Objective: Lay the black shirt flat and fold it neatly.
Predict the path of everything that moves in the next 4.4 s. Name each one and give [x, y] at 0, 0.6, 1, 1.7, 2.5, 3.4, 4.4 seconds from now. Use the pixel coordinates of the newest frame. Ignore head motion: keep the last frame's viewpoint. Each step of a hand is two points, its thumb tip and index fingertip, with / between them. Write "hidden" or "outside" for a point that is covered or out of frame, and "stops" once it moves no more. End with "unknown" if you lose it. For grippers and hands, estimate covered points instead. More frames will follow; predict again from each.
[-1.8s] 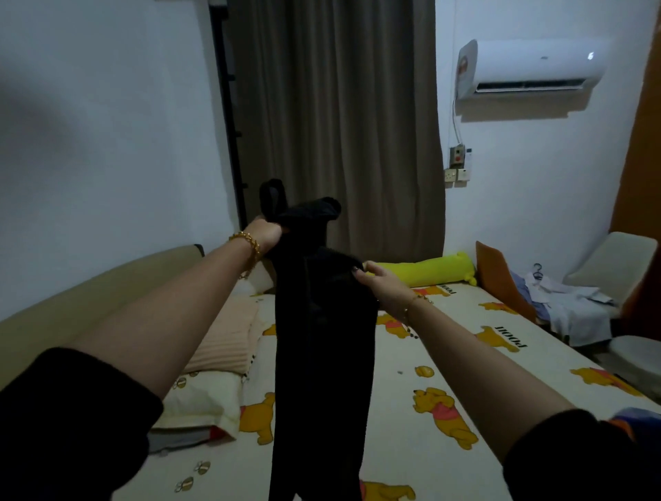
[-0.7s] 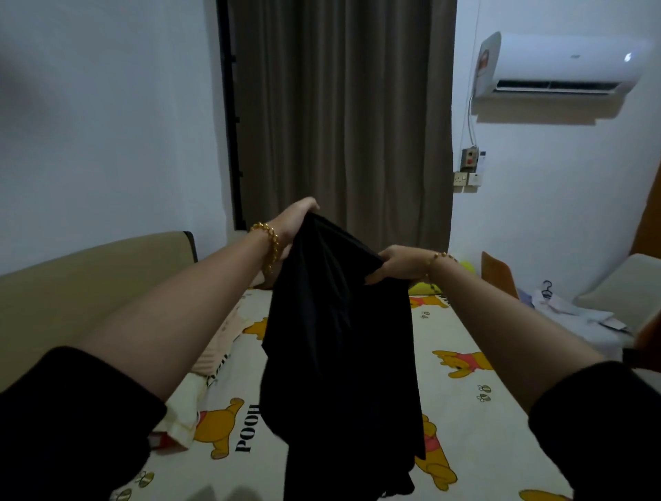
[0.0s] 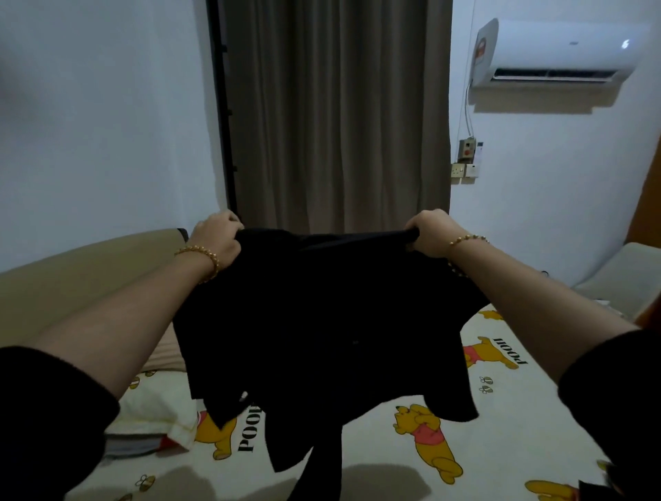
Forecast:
black long-sleeved shirt: [330, 325] [334, 346] [338, 350] [335, 326] [338, 425] [329, 308] [329, 437]
left hand: [228, 238]/[242, 228] [264, 260]/[269, 268] [277, 283]/[270, 288] [242, 261]/[246, 262] [285, 388]/[284, 354] [279, 298]/[287, 287] outside/[267, 496]
right hand: [410, 243]/[405, 242] [410, 239]/[400, 242] [388, 250]/[392, 243] [422, 265]/[413, 264] [392, 373]/[403, 360] [380, 300]/[372, 295] [434, 488]/[431, 484]

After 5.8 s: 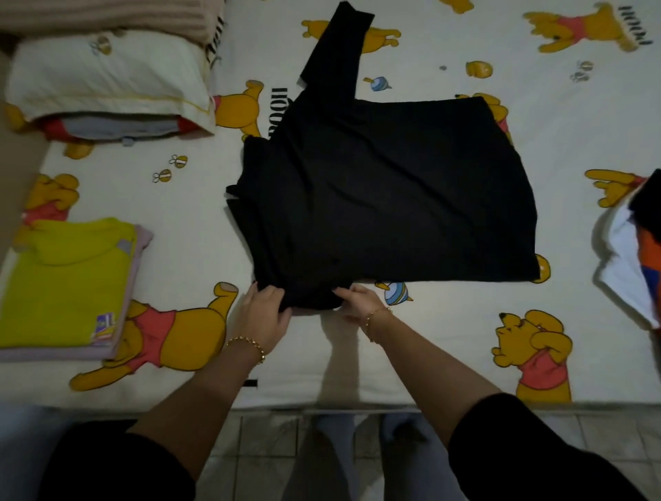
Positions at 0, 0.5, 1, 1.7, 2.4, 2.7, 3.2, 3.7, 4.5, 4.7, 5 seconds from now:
black long-sleeved shirt: [372, 191] [381, 199] [379, 207] [379, 201] [379, 201] [379, 196] [361, 199] [341, 200] [349, 191] stops
left hand: [286, 306]/[282, 300] [348, 362]/[352, 372] [375, 403]/[370, 395] [321, 346]/[327, 341] [232, 198]/[240, 202] [258, 185]/[248, 209] [228, 206]/[224, 209] [214, 205]/[209, 200] [333, 242]/[323, 237] [360, 274]/[355, 255] [344, 275]/[345, 269]
right hand: [332, 290]/[337, 298] [365, 334]/[367, 348] [431, 390]/[425, 395] [443, 344]/[430, 335] [322, 163]/[314, 161] [316, 148]/[308, 151] [288, 147]/[274, 133] [253, 146]/[251, 134] [384, 233]/[383, 221] [416, 279]/[415, 256] [462, 270]/[452, 255]

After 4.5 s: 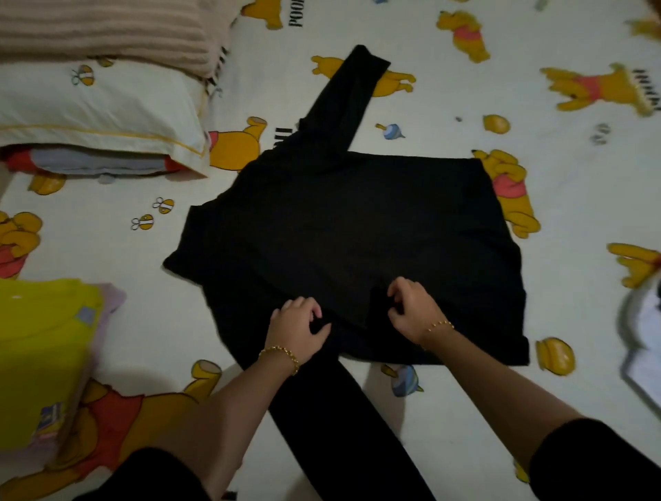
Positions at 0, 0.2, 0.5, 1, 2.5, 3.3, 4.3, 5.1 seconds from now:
black long-sleeved shirt: [351, 258] [350, 256] [348, 249] [348, 254] [348, 254] [337, 214] [333, 240] [328, 253]
left hand: [332, 321]/[321, 316] [362, 359]/[356, 335] [342, 357]/[343, 347] [359, 317]/[348, 318] [333, 102]/[328, 101] [326, 83]/[321, 99] [258, 160]/[252, 171] [186, 248]/[175, 249]
right hand: [390, 310]/[389, 295] [426, 367]/[424, 338] [475, 354]/[463, 333] [490, 324]/[479, 312] [405, 116]/[405, 115] [360, 68]/[359, 61] [330, 118]/[324, 117] [229, 185]/[222, 175]

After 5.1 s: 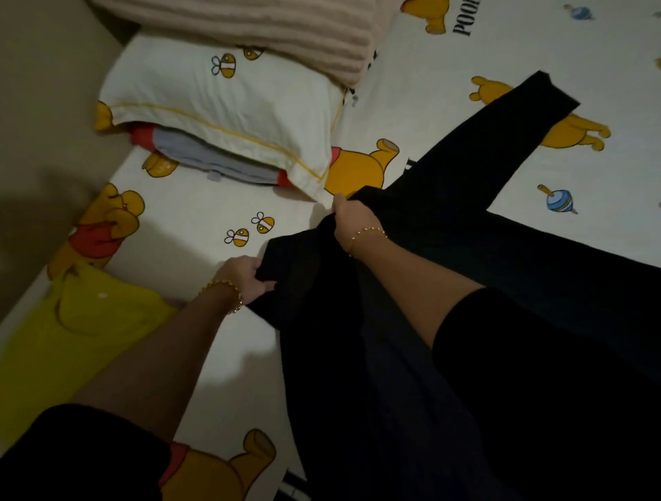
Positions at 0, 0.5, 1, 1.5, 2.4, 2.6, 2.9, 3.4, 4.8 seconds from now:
black long-sleeved shirt: [434, 336] [464, 367] [464, 367] [464, 367] [456, 392] [459, 392] [463, 393] [450, 342] [465, 356]
left hand: [278, 284]/[265, 277] [290, 373]/[305, 355] outside/[336, 465] [305, 477]/[303, 469] outside/[331, 481] [309, 488]/[328, 459] [313, 444]/[337, 447] [345, 324]/[352, 299] [418, 332]/[413, 331]
right hand: [344, 223]/[340, 208] [415, 341]/[408, 322] outside outside outside outside outside [604, 428]/[615, 396] [444, 428]/[435, 429]

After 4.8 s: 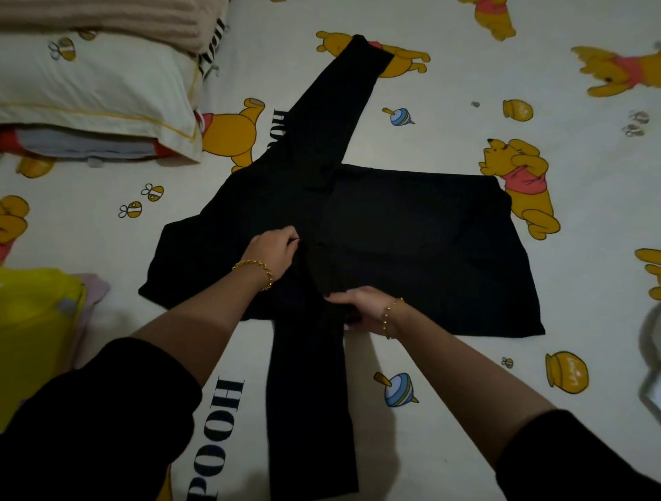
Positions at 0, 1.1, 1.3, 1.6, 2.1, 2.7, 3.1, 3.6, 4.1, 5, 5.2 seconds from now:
black long-sleeved shirt: [341, 248] [348, 248] [348, 248] [348, 248] [348, 252] [356, 313] [347, 337] [334, 328] [329, 320] [336, 327] [336, 327]
left hand: [295, 237]/[295, 240] [319, 283]/[313, 240] [299, 288]/[310, 244] [275, 279]/[309, 240] [262, 314]/[280, 271] [235, 382]/[270, 338] [207, 429]/[222, 379] [161, 349]/[155, 327] [140, 348]/[136, 336] [227, 297]/[228, 286] [285, 267]/[289, 252]
right hand: [323, 297]/[324, 304] [416, 301]/[433, 240] [433, 296]/[436, 246] [469, 289]/[470, 251] [444, 321]/[444, 279] [488, 396]/[478, 353] [446, 419]/[429, 367] [277, 327]/[255, 290] [198, 298]/[189, 260] [334, 280]/[327, 267] [420, 270]/[412, 258]

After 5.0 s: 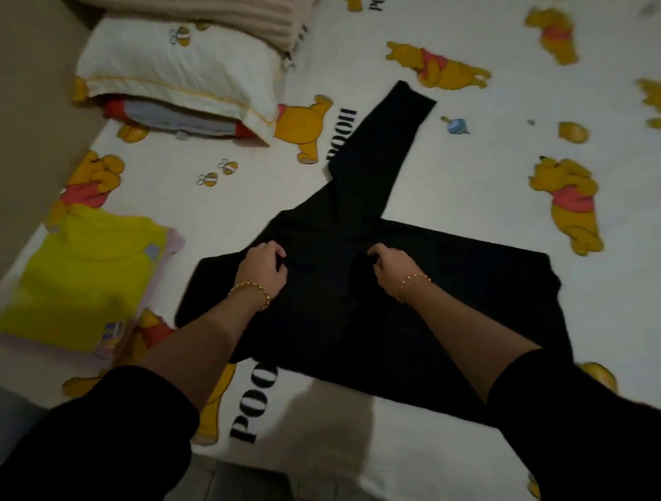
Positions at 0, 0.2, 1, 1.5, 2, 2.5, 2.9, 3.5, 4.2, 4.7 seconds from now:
black long-sleeved shirt: [372, 310] [372, 310] [386, 307] [364, 334] [370, 339] [364, 333] [368, 331] [365, 333] stops
left hand: [282, 265]/[283, 256] [335, 246]/[339, 234] [373, 242]/[373, 223] [367, 315]/[367, 293] [388, 320]/[383, 314] [381, 291]/[385, 289] [432, 292]/[429, 293] [442, 299]/[434, 303] [433, 359]/[442, 329] [360, 286]/[355, 259]
right hand: [377, 264]/[371, 252] [457, 266]/[450, 254] [473, 260]/[484, 245] [494, 343]/[511, 326] [479, 353]/[490, 333] [479, 315]/[475, 303] [556, 324]/[536, 320] [548, 327]/[548, 333] [492, 370]/[505, 340] [452, 317]/[460, 286]

